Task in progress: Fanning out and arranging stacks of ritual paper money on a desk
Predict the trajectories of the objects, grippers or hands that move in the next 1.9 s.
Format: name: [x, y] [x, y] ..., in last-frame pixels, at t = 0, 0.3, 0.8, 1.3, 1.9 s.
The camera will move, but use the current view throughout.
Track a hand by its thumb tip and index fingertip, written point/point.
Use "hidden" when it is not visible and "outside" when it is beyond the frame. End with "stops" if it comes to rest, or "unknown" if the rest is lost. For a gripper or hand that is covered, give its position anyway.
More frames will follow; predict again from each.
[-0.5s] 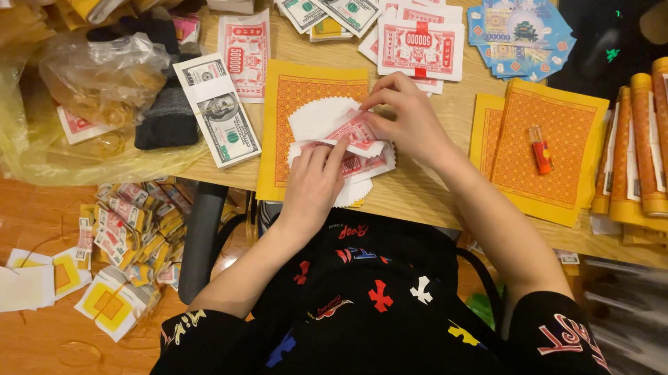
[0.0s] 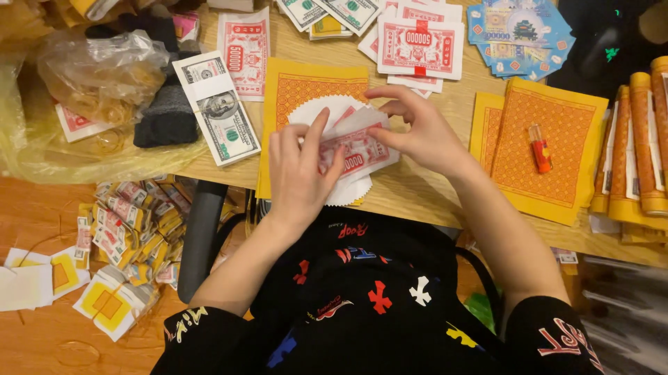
red-and-white 500000 ritual banknote: [355, 149] [362, 152] [357, 131] [333, 119] [428, 43]
left hand: [338, 148]/[325, 109] [372, 129]/[373, 118] [318, 118]/[328, 108] [319, 127]/[315, 109] [344, 169]/[346, 153]
right hand: [369, 134]/[364, 88] [378, 140]/[371, 88] [376, 117]/[392, 67] [350, 129]/[356, 101] [454, 16]/[470, 4]

